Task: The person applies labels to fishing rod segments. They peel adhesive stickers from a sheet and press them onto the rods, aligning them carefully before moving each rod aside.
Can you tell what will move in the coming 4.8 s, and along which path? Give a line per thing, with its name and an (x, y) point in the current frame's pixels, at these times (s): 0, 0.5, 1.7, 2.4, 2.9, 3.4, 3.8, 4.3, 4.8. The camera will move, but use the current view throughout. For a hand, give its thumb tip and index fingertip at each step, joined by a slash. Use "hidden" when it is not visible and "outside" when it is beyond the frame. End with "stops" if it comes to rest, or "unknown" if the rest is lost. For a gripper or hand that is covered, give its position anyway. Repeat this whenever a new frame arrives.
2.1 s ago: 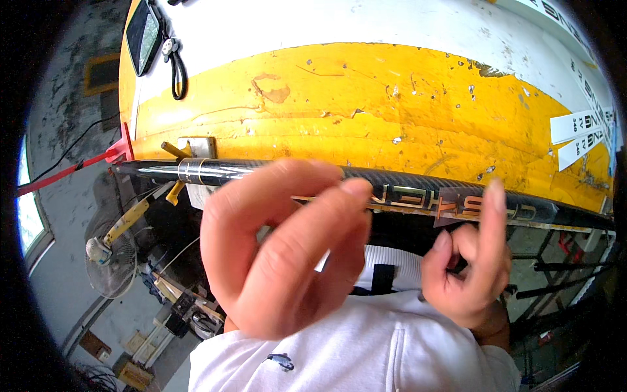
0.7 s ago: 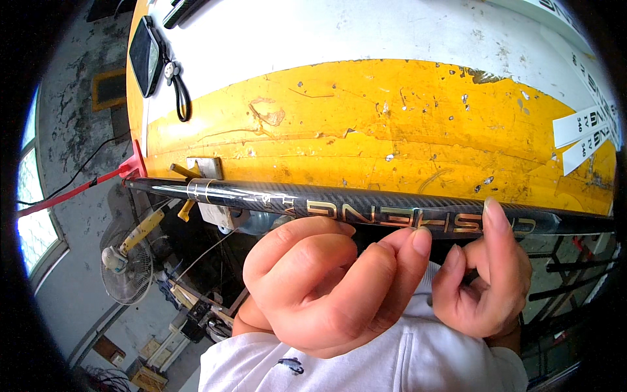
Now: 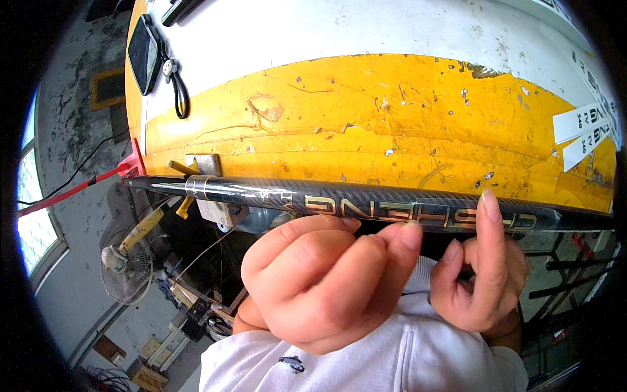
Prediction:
black fishing rod segment with gold lettering: (387, 204) (392, 207) (575, 320) (558, 347) (557, 341) hidden (563, 366) hidden (596, 276)
left hand: (390, 235)/(405, 237) (342, 227)/(369, 230) (396, 336)/(401, 307) (403, 353)/(408, 338) (406, 348)/(408, 333) (392, 357)/(400, 342) (388, 356)/(390, 337) (380, 333)/(374, 323) (386, 331)/(377, 323)
right hand: (457, 239)/(487, 185) (445, 243)/(456, 191) unknown

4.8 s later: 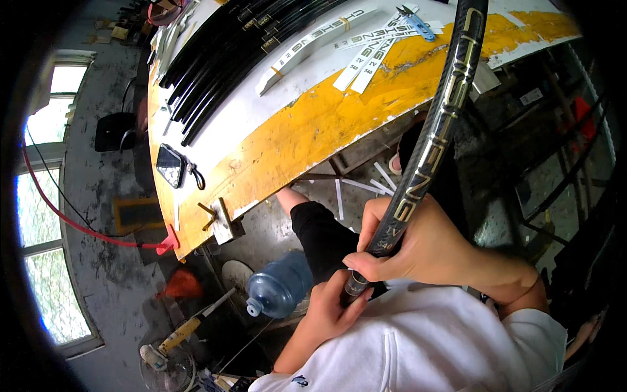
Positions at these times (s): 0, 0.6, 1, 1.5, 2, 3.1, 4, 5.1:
black fishing rod segment with gold lettering: (457, 88) (470, 92) (473, 93) (478, 113) (469, 102) (583, 174) hidden hidden
black fishing rod segment with gold lettering: hidden hidden hidden hidden hidden hidden (113, 54) (268, 92)
left hand: (372, 291)/(356, 283) (364, 297)/(350, 288) (365, 301)/(350, 293) (360, 302)/(347, 293) (373, 280)/(362, 273) (479, 251)/(496, 216) unknown
right hand: (358, 263)/(380, 248) (348, 271)/(369, 261) (348, 277)/(371, 268) (417, 139)/(437, 139) (372, 243)/(396, 232) (571, 181)/(580, 184) (530, 75)/(528, 67) outside

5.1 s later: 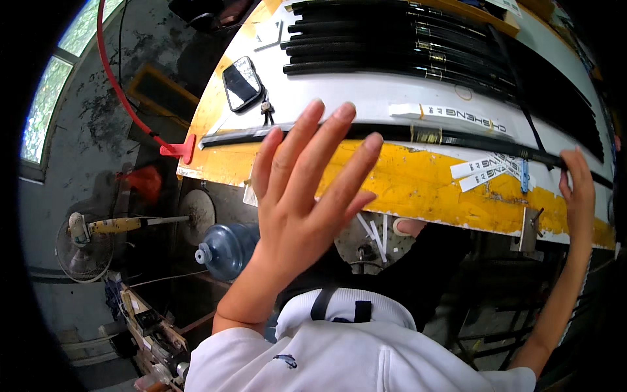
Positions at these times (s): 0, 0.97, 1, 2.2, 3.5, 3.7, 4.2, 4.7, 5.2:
black fishing rod segment with gold lettering: (421, 135) (398, 190) (393, 190) (401, 177) stops
clear label sticker with gold lettering: hidden hidden hidden (483, 151) (333, 302) (326, 310) (319, 314) (324, 318) (322, 327)
white label backing strip: hidden hidden hidden (480, 149) (328, 302) (322, 310) (316, 314) (321, 318) (319, 328)
left hand: (358, 192)/(367, 145) (307, 185)/(308, 156) (308, 187)/(310, 158) (300, 207)/(305, 199) (407, 288)/(432, 252) (392, 294)/(428, 255) (379, 298)/(418, 262) (372, 304)/(415, 267) (367, 312)/(413, 272)
right hand: (568, 175)/(563, 151) (499, 219)/(500, 203) (498, 219)/(500, 204) (516, 173)/(520, 168) (417, 294)/(424, 277) (414, 291)/(420, 273) (405, 308)/(406, 299) (396, 315)/(399, 312) (391, 320)/(399, 319)

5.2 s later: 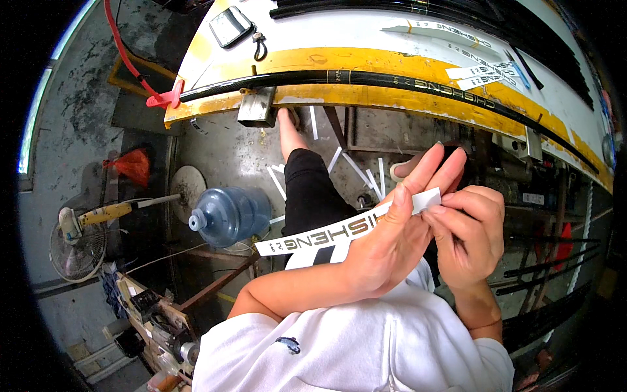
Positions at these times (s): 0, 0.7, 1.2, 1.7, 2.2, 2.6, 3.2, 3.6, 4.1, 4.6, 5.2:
clear label sticker with gold lettering: (345, 231) (335, 231) (323, 240) (347, 194) (411, 191) (402, 186) (421, 199) (442, 179) (459, 141) (440, 105) (436, 107)
white label backing strip: (341, 232) (331, 232) (290, 250) (286, 206) hidden hidden hidden hidden hidden hidden hidden
left hand: (401, 185)/(437, 146) (394, 185)/(427, 147) (411, 189)/(427, 178) (365, 173)/(371, 154) (300, 152)/(310, 136) (310, 162)/(321, 153) (350, 188)/(349, 180) (367, 169)/(351, 165) (395, 129)/(391, 114) (384, 80)/(375, 93) (385, 95)/(373, 102)
right hand: (425, 214)/(438, 195) (430, 203)/(431, 190) (418, 214)/(421, 201) (446, 207)/(440, 207) (511, 194)/(498, 202) (513, 184)/(506, 198) (516, 216)/(528, 206) (521, 190)/(535, 182) (536, 154)/(542, 155) (512, 121)/(520, 113) (501, 122)/(512, 113)

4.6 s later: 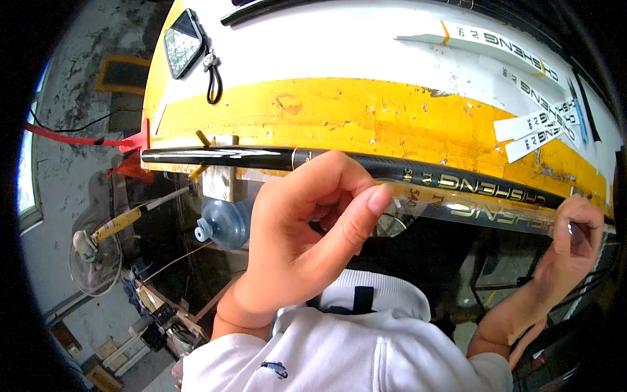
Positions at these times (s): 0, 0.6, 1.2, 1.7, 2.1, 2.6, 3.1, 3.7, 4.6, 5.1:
black fishing rod segment with gold lettering: (397, 171) (397, 171) (397, 171) (397, 171) (397, 171) (397, 171) (397, 171) (397, 171) (385, 168) (370, 164)
clear label sticker with gold lettering: (470, 210) (465, 191) (466, 191) (463, 192) (462, 192) (460, 195) (459, 194) (461, 198) (459, 316) (437, 320)
left hand: (385, 194)/(367, 211) (389, 186)/(368, 197) (385, 187)/(367, 197) (387, 188)/(366, 199) (387, 188)/(365, 201) (383, 187)/(362, 200) (381, 186)/(358, 202) (381, 183)/(359, 201) (348, 186)/(357, 149) (320, 176)/(333, 143)
right hand: (556, 218)/(570, 215) (544, 203)/(561, 202) (547, 205)/(565, 201) (547, 207)/(564, 202) (547, 207)/(564, 202) (543, 207)/(561, 203) (540, 209)/(560, 204) (544, 214)/(564, 213) (515, 357)/(544, 339) (487, 358)/(519, 341)

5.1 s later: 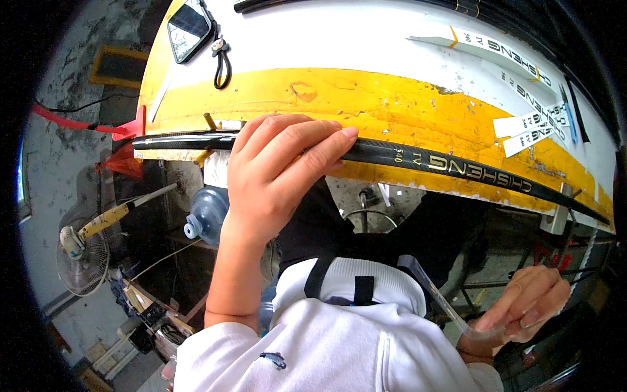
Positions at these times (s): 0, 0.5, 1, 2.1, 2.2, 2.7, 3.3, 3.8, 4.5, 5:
clear label sticker with gold lettering: (446, 306) (445, 321) (458, 284) (452, 177) (448, 173) (453, 180) (451, 181) stops
left hand: (332, 164)/(349, 131) (413, 329)/(426, 299) (375, 272)/(372, 269) (382, 165)/(366, 182) (380, 161)/(361, 179) (369, 173)/(356, 185) (367, 173)/(357, 186) stops
right hand: (497, 338)/(525, 319) (485, 349)/(514, 327) (550, 312)/(570, 294) (536, 192)/(552, 188) (533, 187)/(549, 184) (533, 195)/(551, 188) stops

